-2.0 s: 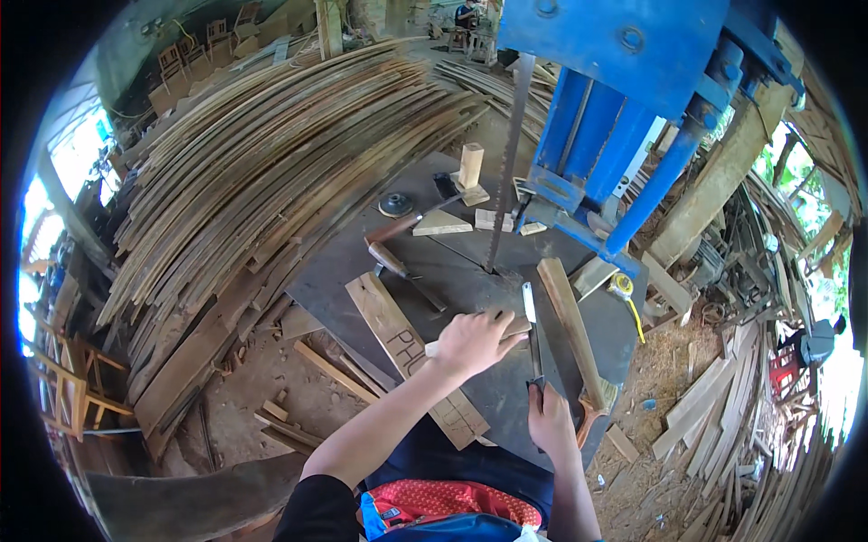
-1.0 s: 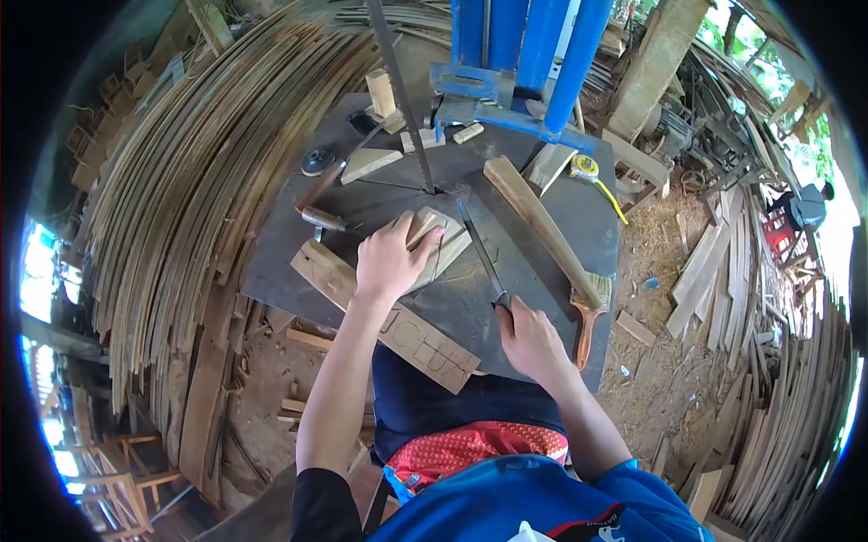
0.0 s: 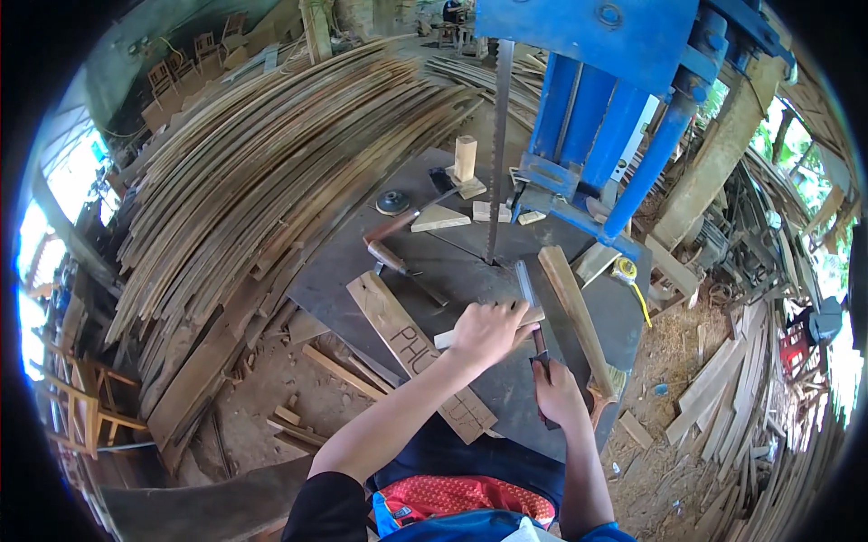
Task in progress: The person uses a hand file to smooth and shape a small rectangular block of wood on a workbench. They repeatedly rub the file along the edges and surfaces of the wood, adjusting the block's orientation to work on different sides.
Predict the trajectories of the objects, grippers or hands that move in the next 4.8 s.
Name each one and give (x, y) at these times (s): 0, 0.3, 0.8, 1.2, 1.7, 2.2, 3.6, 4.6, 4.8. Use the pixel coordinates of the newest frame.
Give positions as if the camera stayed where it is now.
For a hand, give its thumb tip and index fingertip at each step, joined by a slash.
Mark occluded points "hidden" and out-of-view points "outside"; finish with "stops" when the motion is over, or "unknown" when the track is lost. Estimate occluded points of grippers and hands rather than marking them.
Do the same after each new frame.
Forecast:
metal hand file with dark handle: (537, 332) (529, 360) (528, 349) (519, 360) (528, 350) (531, 349) (518, 357) (525, 357) (510, 335)
small angular wood block with pencil lines: (515, 322) (518, 304) (451, 327) (505, 302) (492, 327) (493, 322) (510, 310) (508, 317) (491, 308)
left hand: (535, 324)/(513, 307) (532, 313)/(513, 293) (534, 326)/(519, 304) (512, 310)/(496, 295) (531, 340)/(521, 317) (541, 320)/(527, 300) (525, 306)/(510, 280) (526, 308)/(514, 276) (511, 289)/(485, 262)
right hand: (536, 364)/(539, 375) (529, 394)/(534, 404) (526, 382)/(529, 393) (521, 398)/(524, 404) (520, 382)/(521, 393) (526, 375)/(528, 385) (516, 388)/(512, 395) (523, 386)/(521, 398) (510, 365)/(511, 377)

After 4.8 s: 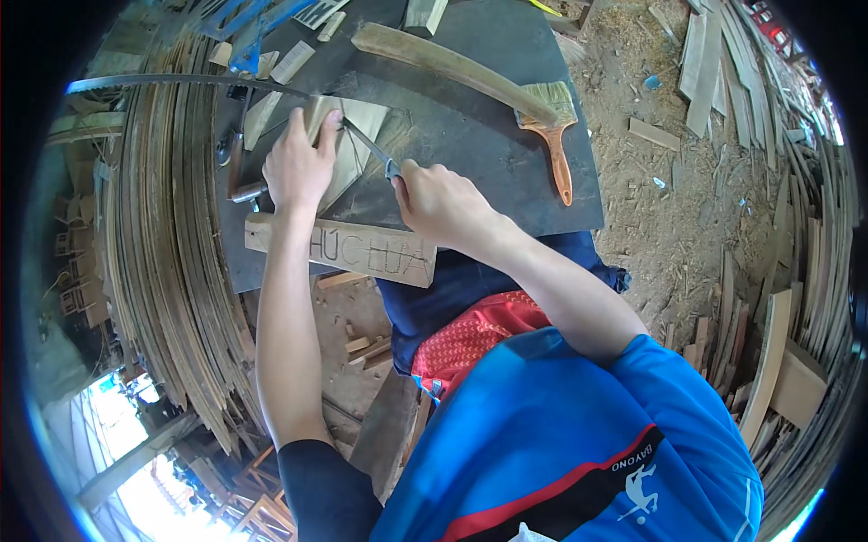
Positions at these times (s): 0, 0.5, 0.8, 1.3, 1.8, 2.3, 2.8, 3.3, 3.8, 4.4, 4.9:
metal hand file with dark handle: (374, 152) (486, 159) (485, 199) (504, 195) (502, 186) (520, 197) (509, 176) (402, 139) (402, 139) (410, 146) (411, 140)
small angular wood block with pencil lines: (345, 142) (311, 164) (295, 176) (315, 165) (316, 163) (322, 160) (324, 161) (331, 151) (347, 146) (354, 146) (359, 141)
left hand: (337, 111)/(302, 115) (278, 139)/(266, 155) (269, 144)/(252, 161) (298, 134)/(271, 145) (298, 135)/(267, 139) (308, 132)/(276, 135) (312, 132)/(278, 133) (325, 117)/(294, 124) (345, 123)/(311, 115) (360, 124)/(327, 117) (365, 125)/(325, 115)
right hand: (402, 179)/(419, 186) (524, 195)/(541, 197) (502, 214)/(520, 210) (512, 206)/(530, 207) (510, 197)/(528, 196) (530, 207)/(546, 207) (516, 187)/(533, 189) (437, 173)/(459, 180) (426, 173)/(448, 188) (438, 183)/(461, 199) (443, 179)/(470, 208)

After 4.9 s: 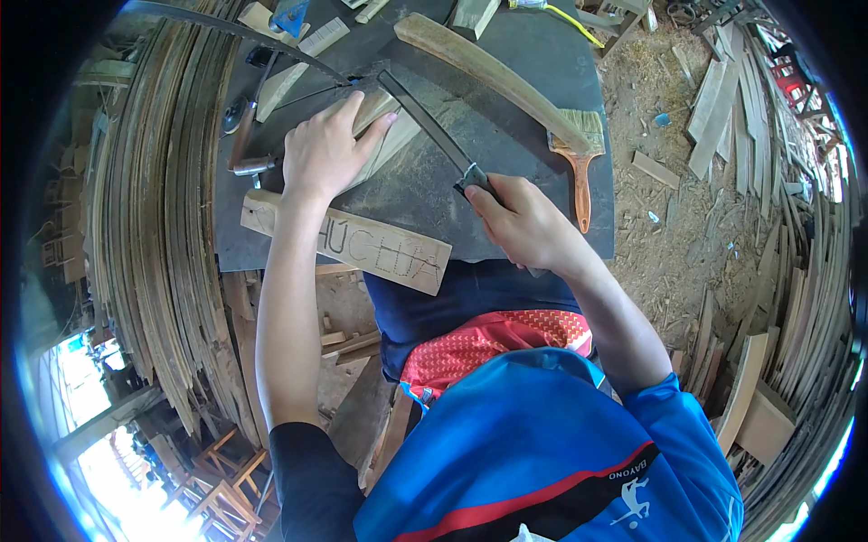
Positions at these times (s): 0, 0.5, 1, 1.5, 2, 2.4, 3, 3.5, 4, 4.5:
metal hand file with dark handle: (445, 142) (413, 133) (386, 126) (398, 136) (402, 137) (406, 138) (396, 132) (410, 145) (427, 136) (434, 155)
small angular wood block with pencil lines: (384, 133) (378, 133) (364, 125) (380, 131) (381, 129) (383, 127) (378, 131) (381, 132) (418, 114) (397, 139)
left hand: (396, 117)/(352, 99) (397, 122)/(360, 103) (386, 115)/(342, 87) (389, 126)/(362, 108) (394, 129)/(379, 100) (393, 131)/(370, 102) (388, 122)/(360, 98) (385, 123)/(356, 98) (419, 126)/(386, 103) (402, 116)/(371, 96)
right hand: (472, 188)/(493, 222) (427, 167)/(446, 193) (400, 163)/(413, 171) (410, 164)/(422, 181) (413, 161)/(423, 178) (415, 156)/(424, 172) (408, 158)/(419, 172) (422, 177)/(437, 194) (426, 142)/(448, 170) (448, 180)/(470, 201)

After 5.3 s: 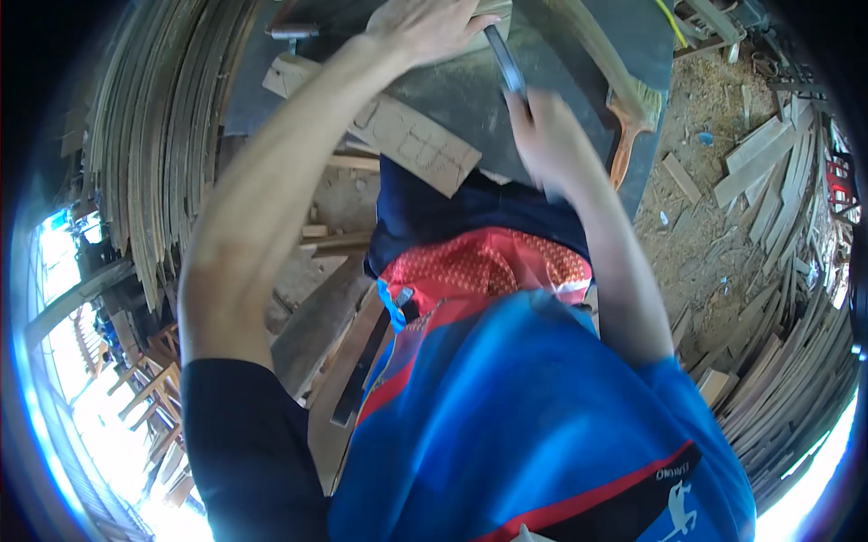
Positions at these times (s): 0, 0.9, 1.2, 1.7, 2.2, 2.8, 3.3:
metal hand file with dark handle: (506, 62) (507, 61) (503, 52) (492, 31) (517, 61) (501, 44) (502, 29)
small angular wood block with pencil lines: (481, 27) (451, 39) (454, 35) (447, 46) (495, 30) outside outside
left hand: (484, 19)/outside outside outside (496, 6)/outside (514, 21)/outside (528, 467)/(544, 459) (616, 164)/(642, 119)
right hand: (510, 90)/(518, 117) (506, 79)/(506, 103) (498, 73)/(502, 99) (483, 43)/(496, 72) (519, 90)/(523, 117) (503, 77)/(512, 103) (508, 68)/(516, 87)

